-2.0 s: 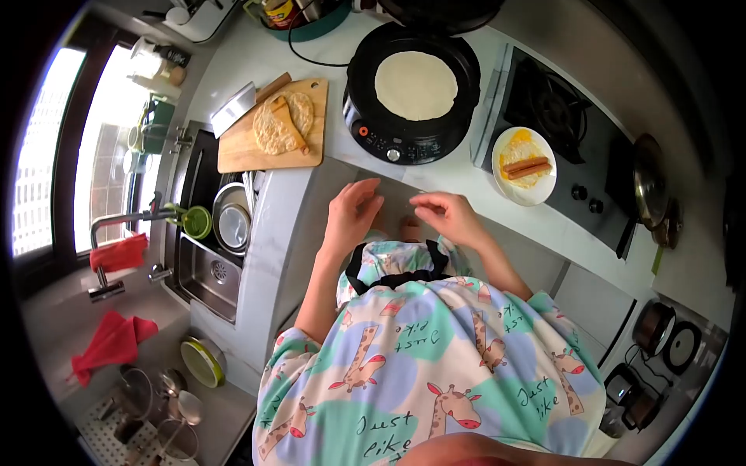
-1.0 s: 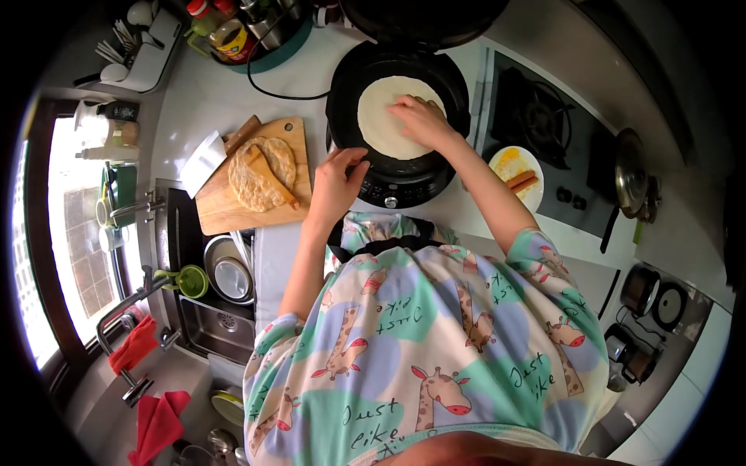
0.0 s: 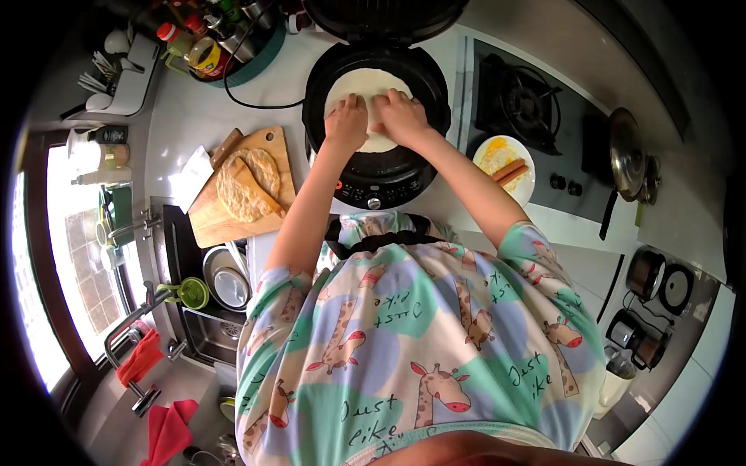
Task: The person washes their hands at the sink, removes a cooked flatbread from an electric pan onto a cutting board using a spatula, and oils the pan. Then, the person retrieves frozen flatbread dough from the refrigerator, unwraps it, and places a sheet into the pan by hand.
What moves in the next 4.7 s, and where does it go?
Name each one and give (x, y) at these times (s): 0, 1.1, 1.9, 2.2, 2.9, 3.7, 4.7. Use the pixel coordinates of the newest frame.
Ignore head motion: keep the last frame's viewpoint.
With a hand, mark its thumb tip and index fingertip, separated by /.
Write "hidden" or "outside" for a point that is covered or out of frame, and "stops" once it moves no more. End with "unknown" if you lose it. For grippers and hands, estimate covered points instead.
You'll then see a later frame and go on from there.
round white flatbread dough sheet: (368, 110) (369, 122) (366, 119) (382, 114) (389, 115) (383, 118) (373, 119)
left hand: (364, 135)/(358, 104) (353, 130)/(363, 111) (366, 133)/(362, 105) (371, 122)/(382, 104) (381, 121)/(392, 104) (371, 128)/(383, 106) (366, 141)/(361, 121)
right hand: (369, 130)/(375, 108) (388, 135)/(388, 122) (384, 127)/(377, 110) (392, 124)/(394, 110) (395, 130)/(403, 115) (396, 131)/(400, 117) (394, 129)/(384, 123)

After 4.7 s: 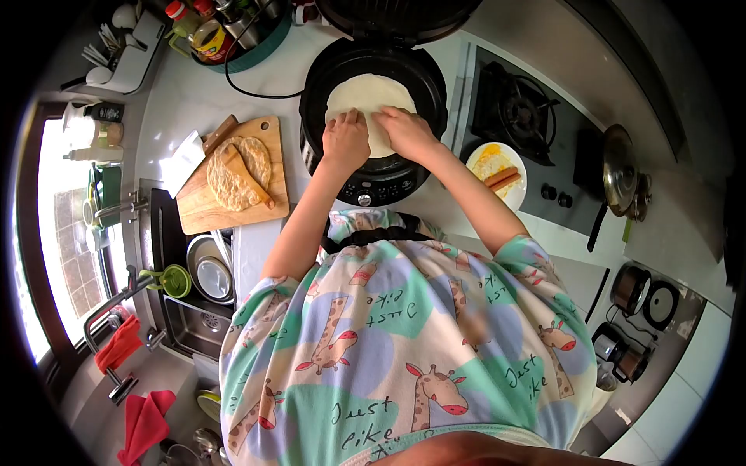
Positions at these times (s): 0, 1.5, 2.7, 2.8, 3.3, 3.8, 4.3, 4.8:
left hand: (362, 138)/(359, 117) (374, 152)/(372, 130) (395, 154)/(384, 125) (405, 171)/(391, 131) (412, 188)/(406, 170) (419, 197)/(412, 182) (398, 175)/(395, 163) (371, 140)/(367, 118)
right hand: (391, 127)/(381, 120) (389, 128)/(384, 119) (385, 135)/(382, 118) (393, 129)/(389, 114) (404, 128)/(396, 119) (398, 130)/(391, 126) (390, 133)/(388, 121) (378, 118)/(374, 114)

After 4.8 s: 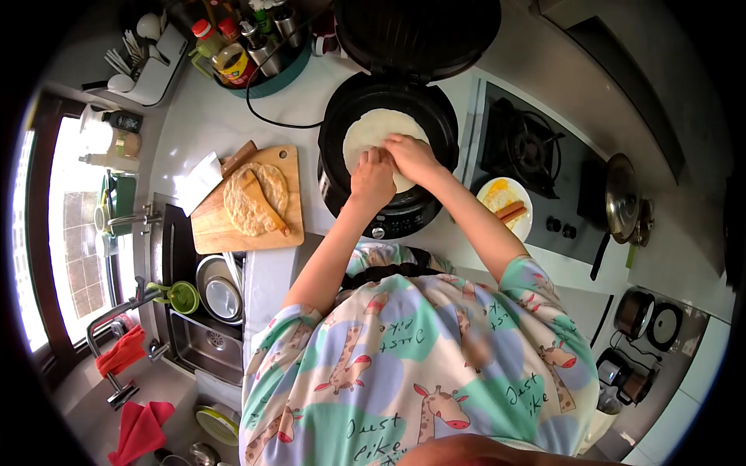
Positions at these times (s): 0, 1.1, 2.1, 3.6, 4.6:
left hand: (386, 175)/(383, 153) (373, 166)/(375, 150) (381, 185)/(382, 171) (439, 219)/(429, 179) (436, 228)/(430, 186)
right hand: (394, 154)/(389, 149) (392, 154)/(392, 152) (408, 159)/(402, 152) (436, 147)/(399, 150) (432, 150)/(400, 152)

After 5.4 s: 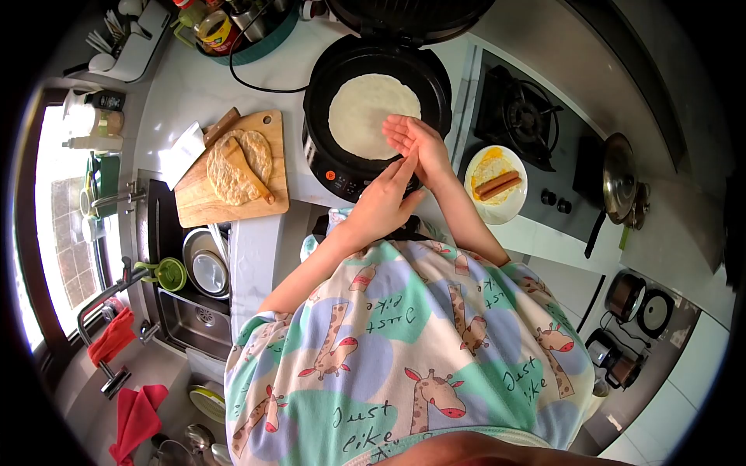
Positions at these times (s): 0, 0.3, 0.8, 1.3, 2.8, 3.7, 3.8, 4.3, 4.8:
left hand: (419, 195)/(414, 153) (419, 196)/(415, 154) (368, 145)/(363, 121) (369, 126)/(361, 106) (373, 167)/(373, 159) (362, 172)/(366, 162) stops
right hand: (410, 118)/(391, 117) (409, 119)/(390, 120) (388, 114)/(372, 100) (390, 104)/(384, 93) (360, 121)/(343, 113) (371, 103)/(356, 90) (370, 107)/(352, 95) (368, 105)/(352, 93) (362, 119)/(347, 113)

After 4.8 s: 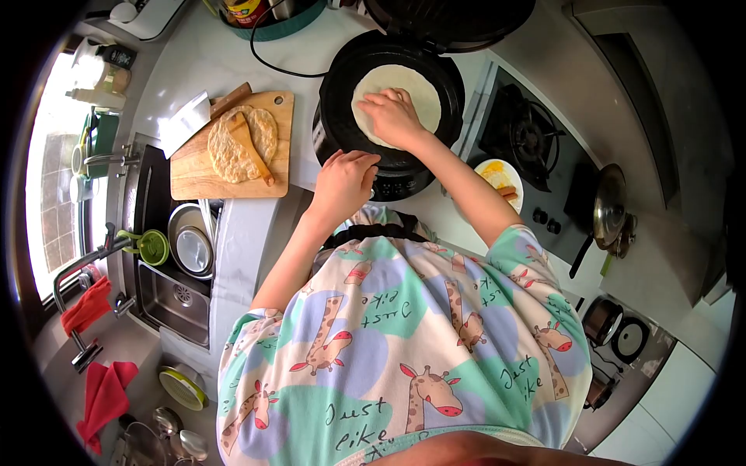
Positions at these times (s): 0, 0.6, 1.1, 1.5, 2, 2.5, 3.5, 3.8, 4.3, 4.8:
right hand: (377, 114)/(362, 106) (378, 104)/(365, 91) (380, 114)/(363, 96) (379, 112)/(364, 97) (382, 119)/(367, 109) (385, 124)/(367, 113) (392, 131)/(373, 120) (388, 128)/(371, 118) (381, 105)/(364, 92) (392, 88)/(381, 71)

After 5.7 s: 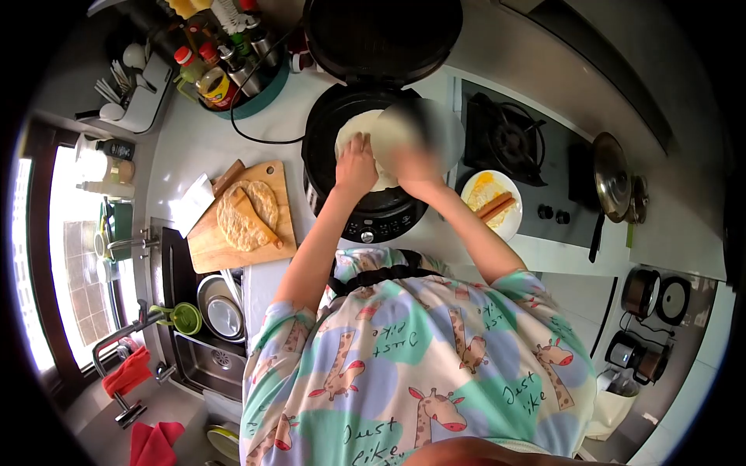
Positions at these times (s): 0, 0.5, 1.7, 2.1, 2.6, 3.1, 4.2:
left hand: (372, 161)/(366, 136) (366, 152)/(358, 136) (359, 153)/(364, 138) (337, 194)/(341, 179) (326, 216)/(329, 199) (325, 221)/(325, 205) (323, 222)/(324, 207)
right hand: (401, 166)/(393, 156) (403, 162)/(395, 154) (378, 132)/(367, 122) (376, 135)/(362, 125) (364, 142)/(348, 132) (358, 148)/(343, 139) (359, 162)/(343, 153)

